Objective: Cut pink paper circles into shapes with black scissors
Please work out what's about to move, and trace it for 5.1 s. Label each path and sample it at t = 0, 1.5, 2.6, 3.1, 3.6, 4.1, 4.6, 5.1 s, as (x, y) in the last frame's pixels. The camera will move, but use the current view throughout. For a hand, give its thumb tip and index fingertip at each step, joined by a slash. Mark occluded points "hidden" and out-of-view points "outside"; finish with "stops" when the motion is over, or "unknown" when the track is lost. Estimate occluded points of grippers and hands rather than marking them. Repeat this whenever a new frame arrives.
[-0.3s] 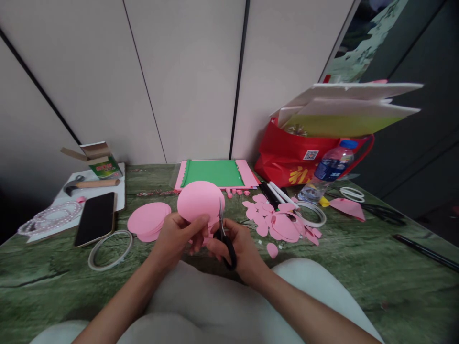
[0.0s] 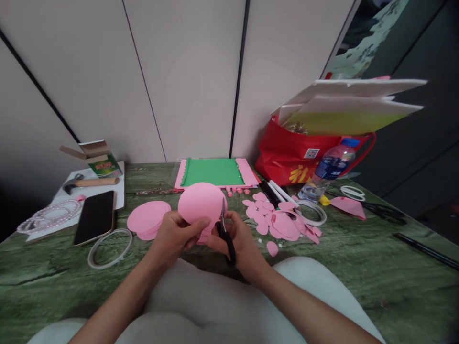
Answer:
left hand: (209, 220)/(197, 237) (209, 221)/(199, 234) (206, 218)/(197, 231) (208, 216)/(200, 230) (206, 217)/(199, 231) (204, 214)/(202, 222) (209, 219)/(201, 232) (205, 217)/(198, 228)

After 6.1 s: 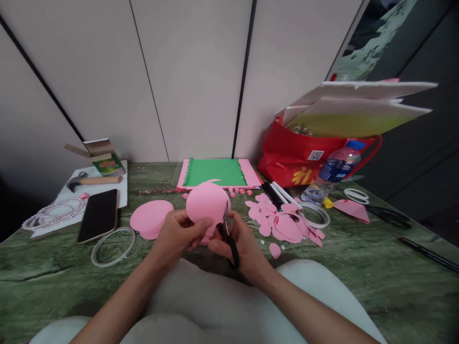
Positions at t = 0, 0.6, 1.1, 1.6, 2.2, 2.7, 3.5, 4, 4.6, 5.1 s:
left hand: (213, 220)/(205, 234) (211, 218)/(204, 230) (210, 213)/(205, 224) (212, 220)/(203, 231) (212, 218)/(202, 230) (208, 216)/(199, 228) (212, 218)/(204, 230) (211, 219)/(202, 229) (208, 215)/(200, 226) (209, 216)/(202, 230)

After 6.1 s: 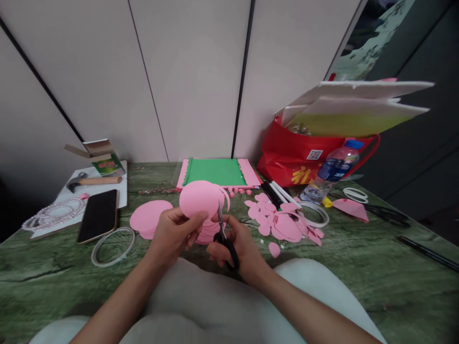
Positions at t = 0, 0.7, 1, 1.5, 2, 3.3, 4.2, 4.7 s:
left hand: (207, 213)/(200, 229) (207, 213)/(201, 226) (209, 215)/(202, 228) (210, 217)/(202, 230) (208, 215)/(201, 227) (210, 217)/(202, 228) (212, 221)/(204, 235) (212, 220)/(205, 232)
right hand: (203, 250)/(213, 225) (205, 246)/(215, 221) (204, 250)/(212, 224) (206, 252)/(215, 220) (206, 247)/(214, 224) (205, 250)/(217, 214) stops

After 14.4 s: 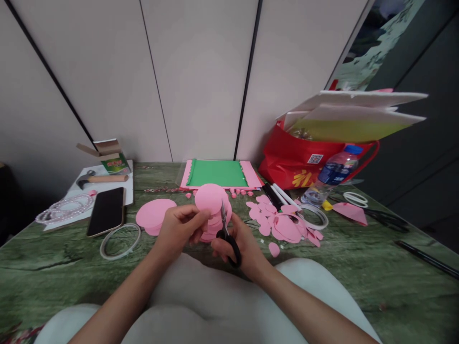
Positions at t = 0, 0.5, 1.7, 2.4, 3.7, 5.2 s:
left hand: (210, 211)/(204, 229) (214, 214)/(206, 235) (211, 212)/(206, 234) (214, 215)/(207, 236) (216, 215)/(209, 239) (216, 215)/(213, 239)

